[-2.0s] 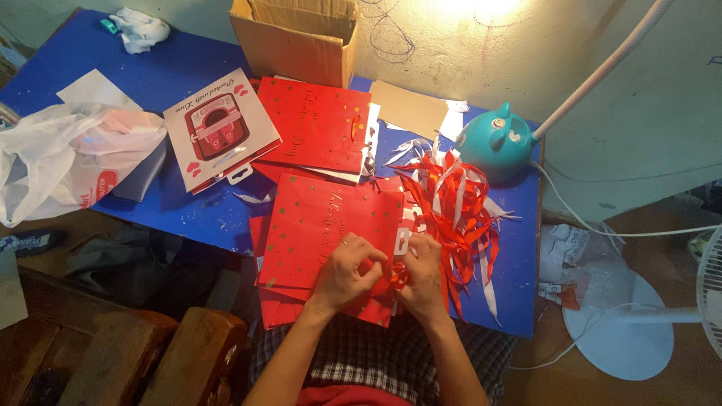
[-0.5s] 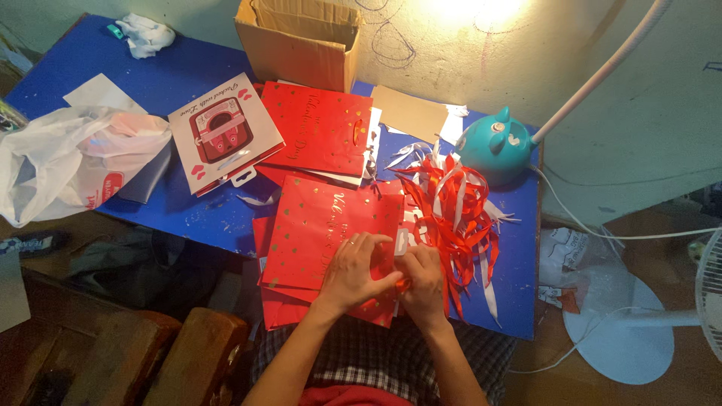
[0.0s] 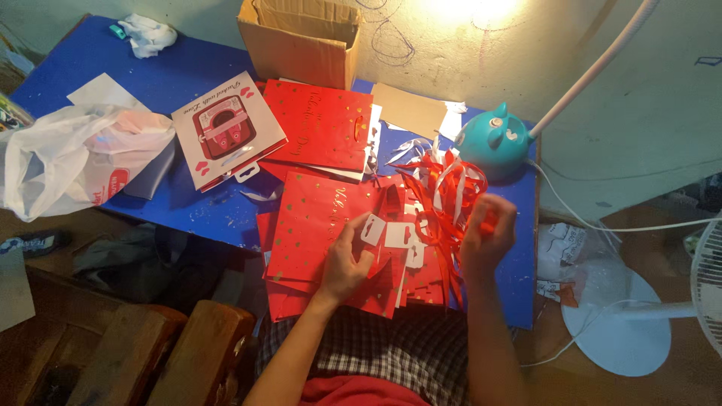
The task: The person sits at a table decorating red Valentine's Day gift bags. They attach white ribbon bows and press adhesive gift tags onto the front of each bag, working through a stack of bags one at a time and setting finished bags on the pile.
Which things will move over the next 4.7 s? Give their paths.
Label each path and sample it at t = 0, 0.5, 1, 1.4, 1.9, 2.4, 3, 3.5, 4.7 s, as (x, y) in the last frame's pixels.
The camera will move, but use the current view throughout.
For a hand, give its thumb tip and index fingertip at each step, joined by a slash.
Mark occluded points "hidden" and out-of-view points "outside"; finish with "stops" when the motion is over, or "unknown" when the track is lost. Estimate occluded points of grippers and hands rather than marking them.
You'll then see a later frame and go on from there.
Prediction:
red gift bag with gold hearts: (329, 232) (330, 232) (335, 232) (346, 239) (368, 239) (382, 219) stops
white 'Packed with Love' gift bag: (229, 130) (229, 130) (229, 130) (229, 130) (229, 130) (229, 130) (235, 132) (312, 220) (326, 272)
white ribbon handle: hidden hidden hidden hidden hidden hidden hidden (369, 219) (390, 264)
left hand: (365, 250)/(366, 214) (361, 250)/(362, 212) (363, 242)/(362, 211) (364, 263)/(364, 253) (355, 257)/(351, 234) (306, 199)/(302, 190) (276, 185)/(259, 167) (389, 275)/(383, 256) (382, 265)/(391, 237)
right hand: (481, 200)/(486, 196) (420, 238)/(413, 216) (421, 237)/(438, 207) (406, 256)/(436, 210) (417, 256)/(439, 221) (330, 260)/(328, 226) (281, 180)/(272, 167) (417, 225)/(398, 213) (398, 273)/(403, 246)

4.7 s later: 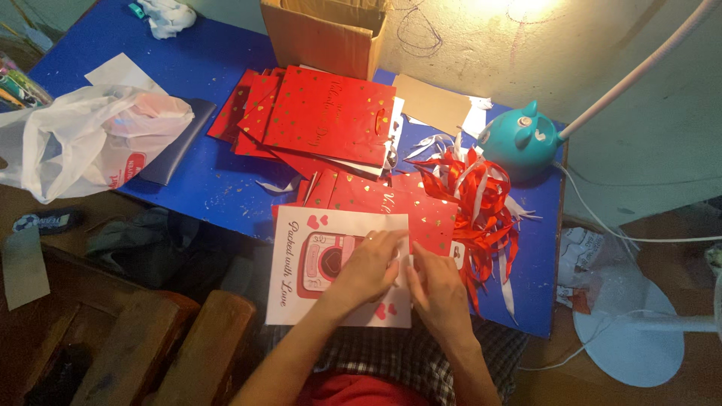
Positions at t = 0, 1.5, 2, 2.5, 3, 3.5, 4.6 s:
white ribbon handle: (403, 262) (392, 264) (394, 273) (388, 275) (384, 276) (379, 291) (378, 290)
left hand: (395, 262)/(405, 234) (392, 264)/(389, 259) (391, 270)/(389, 266) (378, 271)/(381, 268) (379, 266)/(384, 260) (391, 267)/(397, 253) (390, 264)/(391, 257)
right hand: (410, 271)/(417, 243) (408, 272)/(412, 252) (395, 269)/(394, 257) (410, 271)/(403, 274) (407, 270)/(404, 266) stops

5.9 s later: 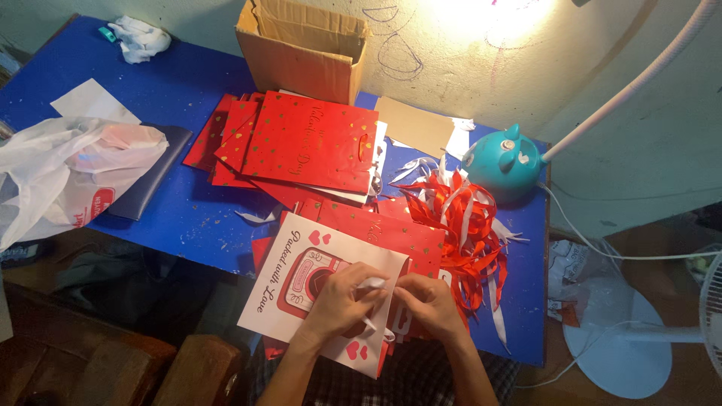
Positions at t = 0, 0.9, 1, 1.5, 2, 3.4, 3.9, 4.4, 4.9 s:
white ribbon handle: (370, 293) (360, 301) (360, 301) (361, 302) (363, 303) (361, 300) (363, 301) (361, 300) (332, 262)
left hand: (381, 294)/(383, 279) (376, 281)/(375, 278) (376, 279)/(374, 276) (378, 285)/(376, 279) (382, 292)/(381, 281) (371, 283)/(371, 279) (382, 288)/(383, 279) (373, 279)/(371, 276) (392, 329)/(382, 304)

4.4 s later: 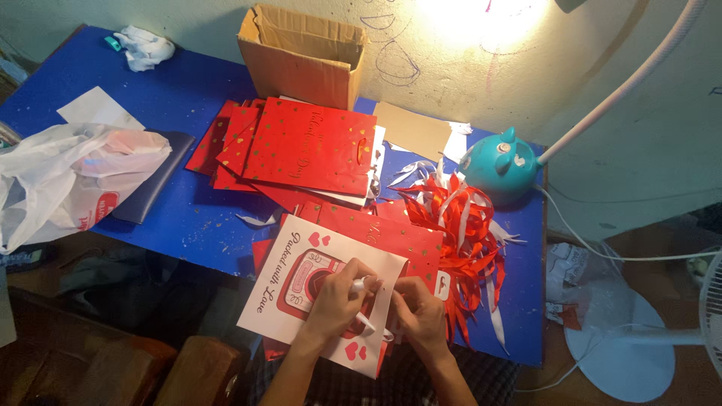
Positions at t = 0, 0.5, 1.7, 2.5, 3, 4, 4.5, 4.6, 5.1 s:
white ribbon handle: (361, 302) (332, 265) (326, 263) (313, 264) (311, 264) (295, 288) (299, 303) (300, 305) (393, 318)
left hand: (373, 282)/(371, 278) (392, 331)/(381, 306) (376, 296)/(366, 295) (373, 285)/(366, 286) (373, 283)/(367, 284) stops
right hand: (393, 294)/(394, 287) (399, 288)/(394, 281) (378, 328)/(379, 314) (393, 307)/(395, 302) (384, 315)/(386, 310) (389, 313)/(390, 301) (392, 311)/(390, 299) (387, 316)/(387, 304) (381, 315)/(385, 301)

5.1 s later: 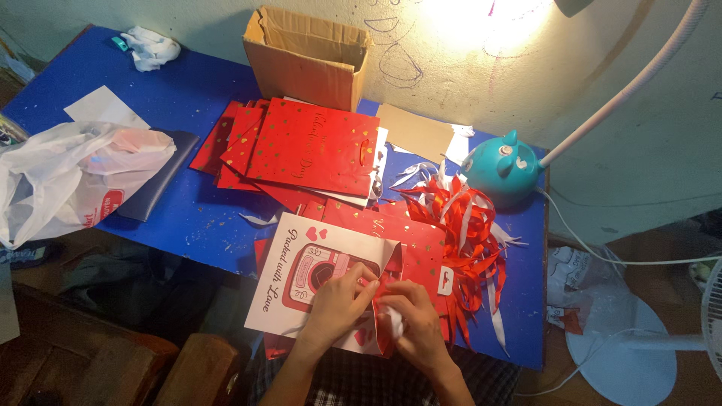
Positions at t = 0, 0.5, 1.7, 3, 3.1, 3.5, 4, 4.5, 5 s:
left hand: (375, 283)/(371, 281) (377, 283)/(372, 281) (387, 307)/(372, 302) (372, 318)/(374, 308) stops

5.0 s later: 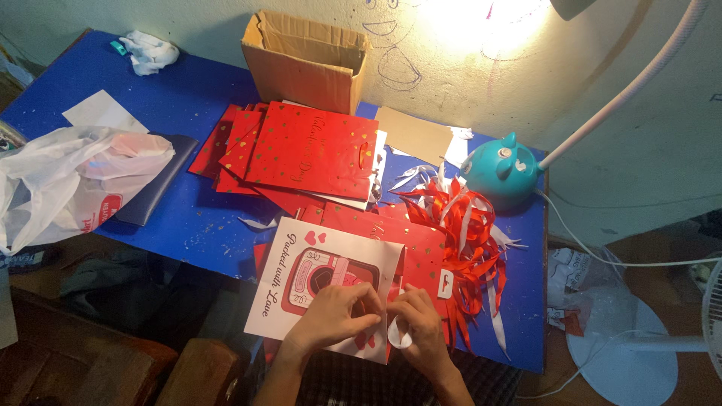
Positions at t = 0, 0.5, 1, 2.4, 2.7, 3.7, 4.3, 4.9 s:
left hand: (374, 319)/(374, 314) (379, 322)/(374, 312) (370, 321)/(375, 314) (372, 320)/(374, 315) (373, 320)/(368, 318) (375, 314)/(366, 313) (375, 323)/(367, 319) (384, 318)/(379, 290)

